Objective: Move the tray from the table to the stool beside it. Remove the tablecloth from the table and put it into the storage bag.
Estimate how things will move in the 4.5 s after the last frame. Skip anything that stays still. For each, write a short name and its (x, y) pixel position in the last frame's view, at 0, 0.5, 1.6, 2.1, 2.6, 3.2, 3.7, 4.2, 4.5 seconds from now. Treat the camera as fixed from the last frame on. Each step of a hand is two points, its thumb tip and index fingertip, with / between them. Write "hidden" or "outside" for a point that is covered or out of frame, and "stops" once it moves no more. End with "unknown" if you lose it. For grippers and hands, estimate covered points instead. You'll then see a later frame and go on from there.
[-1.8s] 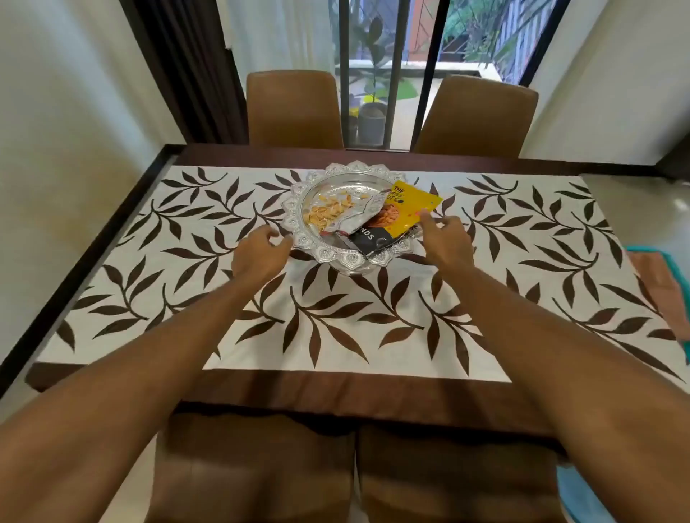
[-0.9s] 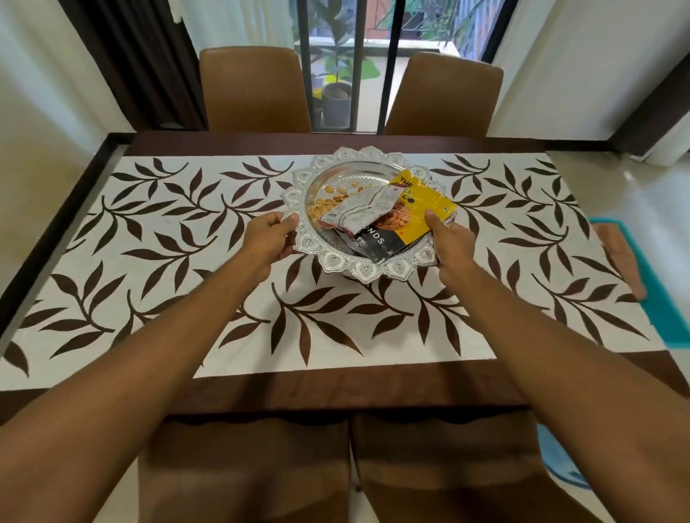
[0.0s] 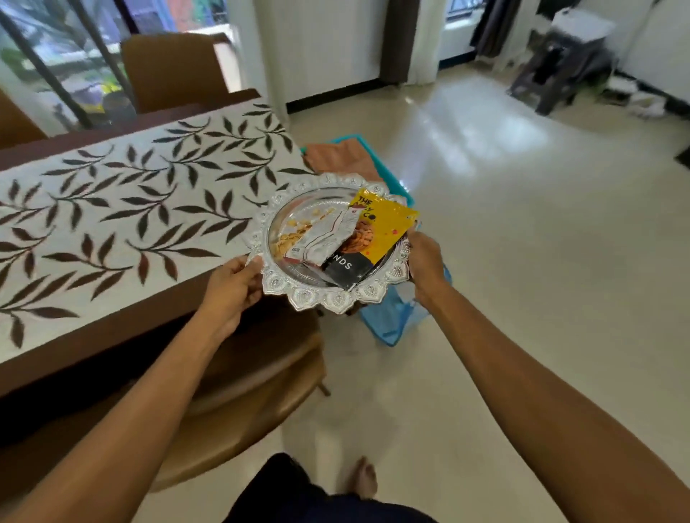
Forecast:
ornate silver tray with snack packets: (332, 242) (452, 237) (376, 170) (364, 180) (366, 188) stops
left hand: (261, 258)/(263, 264) (397, 239)/(399, 244) (348, 187)/(348, 187) (338, 194)/(340, 190) (339, 208)/(339, 208) (347, 193)/(332, 196) (378, 218)/(381, 215) (362, 236)/(368, 233) (305, 283)/(309, 279)
right hand: (406, 230)/(395, 241) (519, 246)/(511, 254) (413, 167)/(410, 170) (401, 179)/(398, 183) (400, 182)/(397, 188) (409, 188)/(409, 193) (416, 198)/(416, 204) (382, 214)/(381, 217) (319, 246)/(315, 241)

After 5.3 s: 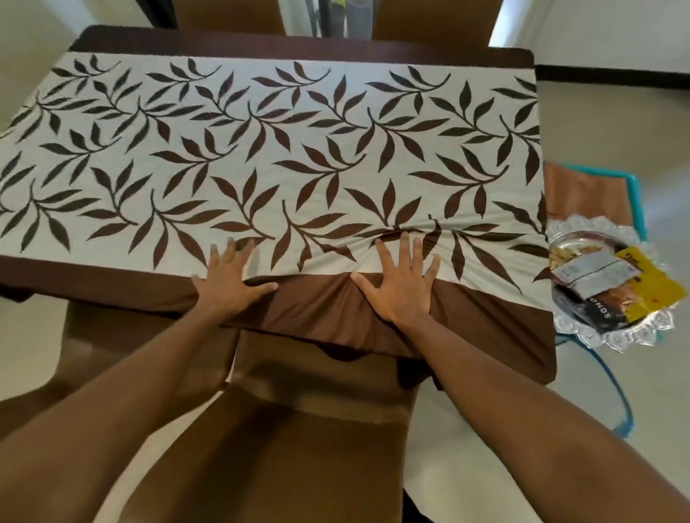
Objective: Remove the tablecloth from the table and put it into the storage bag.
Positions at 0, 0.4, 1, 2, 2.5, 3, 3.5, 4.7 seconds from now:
brown and white leaf-print tablecloth: (291, 178) (283, 172) (258, 173) (309, 179) (283, 177) (259, 174) (300, 186) (328, 196)
left hand: (278, 283)/(250, 239) (250, 259)/(234, 230) (217, 273)/(225, 235) (280, 212)/(280, 175) (241, 198)/(247, 177) (77, 196)/(72, 198) (250, 167)/(255, 171) (302, 190)/(304, 179)
right hand: (356, 270)/(382, 239) (325, 249)/(358, 216) (240, 236)/(277, 206) (321, 197)/(325, 197) (286, 153)/(319, 163) (254, 183)/(283, 155) (261, 142)/(269, 156) (320, 179)/(312, 177)

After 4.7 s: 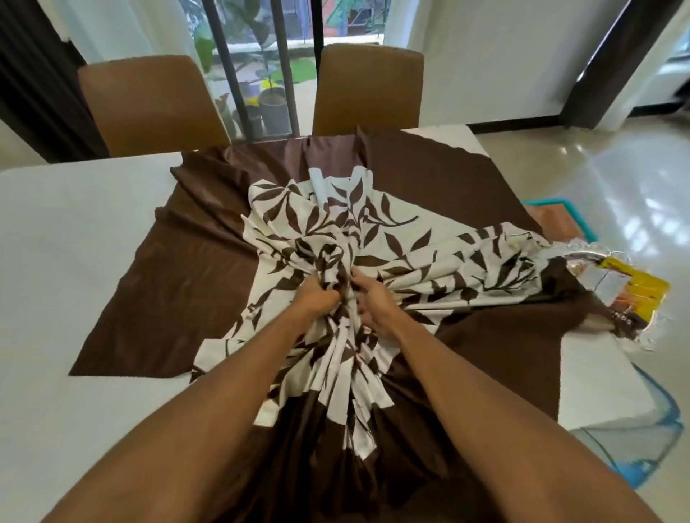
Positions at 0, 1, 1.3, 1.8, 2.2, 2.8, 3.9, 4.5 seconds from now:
brown and white leaf-print tablecloth: (340, 286) (201, 274) (237, 260) (288, 306) (313, 308) (336, 345) (352, 397) outside
left hand: (343, 293)/(335, 281) (106, 170)/(104, 150) (302, 309)/(301, 268) (213, 287)/(176, 283) (309, 269)/(300, 263) (298, 319)/(306, 314) (320, 375)/(317, 362) (526, 439)/(505, 412)
right hand: (354, 276)/(340, 275) (173, 122)/(174, 102) (356, 230)/(355, 211) (389, 248)/(391, 240) (327, 277)/(312, 279) (357, 293)/(317, 242) (364, 420)/(358, 325) (569, 463)/(559, 423)

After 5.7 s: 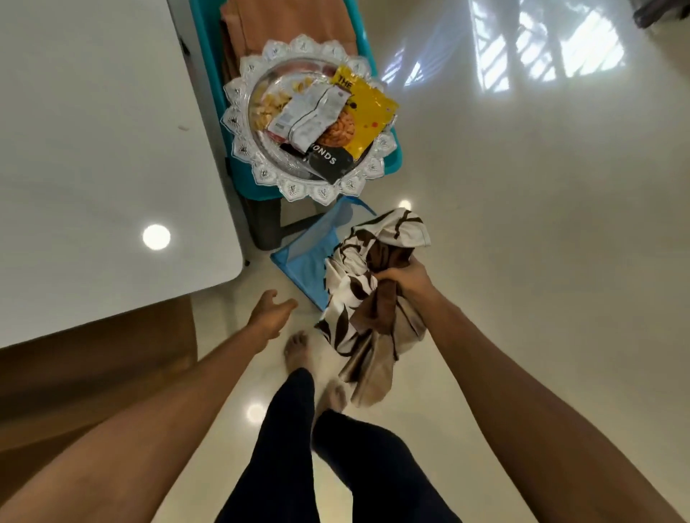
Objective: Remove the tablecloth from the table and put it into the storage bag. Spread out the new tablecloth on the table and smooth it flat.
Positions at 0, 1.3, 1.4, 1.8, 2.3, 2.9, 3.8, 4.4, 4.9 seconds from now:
brown and white leaf-print tablecloth: (372, 291) (349, 293) (349, 293) (349, 293) (349, 293) (349, 293) hidden hidden hidden
blue mesh storage bag: (318, 250) (346, 295) (353, 310) (353, 314) (353, 299) stops
orange-brown tablecloth: (289, 24) (289, 24) (289, 24) (289, 24) (289, 24) (291, 14) (293, 55) (284, 41) outside
left hand: (297, 299)/(278, 292) (304, 313)/(296, 288) (311, 326)/(304, 302) (311, 314)/(308, 307) (317, 210)/(319, 206) (258, 24)/(260, 26) (234, 29)/outside (241, 14)/outside outside
right hand: (373, 279)/(386, 261) (401, 269)/(396, 254) (408, 283)/(403, 272) (404, 287)/(404, 279) (414, 177)/(408, 179) (347, 22)/(344, 17) (303, 43)/(346, 23) (302, 8)/(317, 7) outside

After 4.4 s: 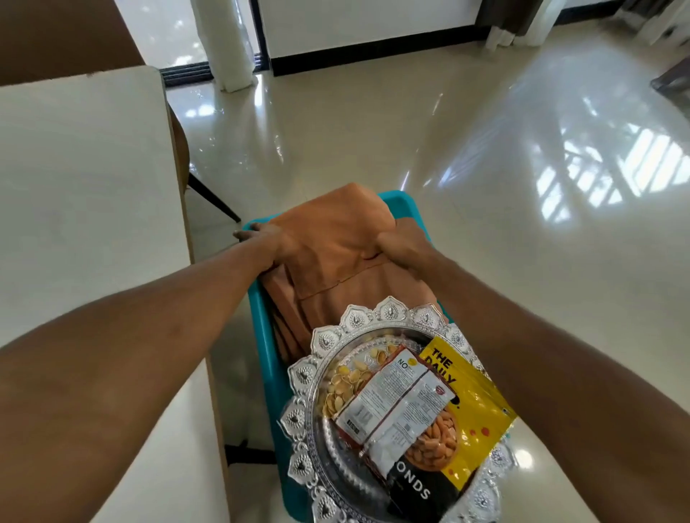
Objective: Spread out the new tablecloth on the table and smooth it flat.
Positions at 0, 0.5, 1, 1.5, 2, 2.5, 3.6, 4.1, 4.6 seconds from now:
ornate silver tray with snack packets: (397, 418) (397, 418) (405, 418) (404, 421) (412, 414) stops
orange-brown tablecloth: (340, 259) (340, 234) (339, 245) (367, 163) hidden outside hidden hidden hidden
left hand: (295, 250)/(252, 228) (322, 247)/(290, 241) (328, 324)/(336, 329) (328, 319)/(323, 309) (27, 276)/(265, 266) outside unknown
right hand: (365, 252)/(380, 241) (377, 241)/(386, 225) (372, 247)/(376, 218) (393, 138)/(415, 118) unknown

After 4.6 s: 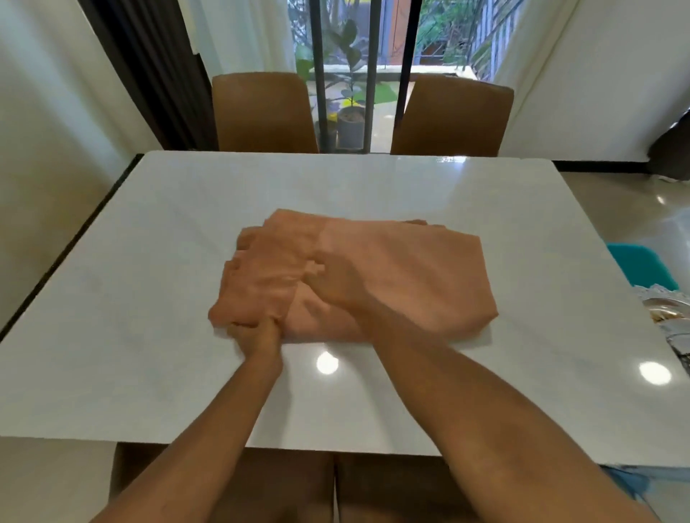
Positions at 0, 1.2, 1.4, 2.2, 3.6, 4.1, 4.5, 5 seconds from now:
orange-brown tablecloth: (354, 277) (426, 279) (426, 280) (435, 276) (365, 297) (380, 297) (388, 301) (393, 302)
left hand: (279, 300)/(247, 306) (433, 306)/(436, 304) (480, 353)/(474, 328) (398, 289)/(395, 280) (356, 358)/(335, 321) (396, 386)/(393, 357) (479, 406)/(470, 368) (450, 324)/(450, 326)
right hand: (314, 274)/(316, 268) (454, 324)/(472, 315) (507, 343)/(527, 342) (487, 332)/(483, 320) (391, 358)/(416, 325) (407, 402)/(415, 364) (503, 383)/(488, 378) (526, 324)/(522, 327)

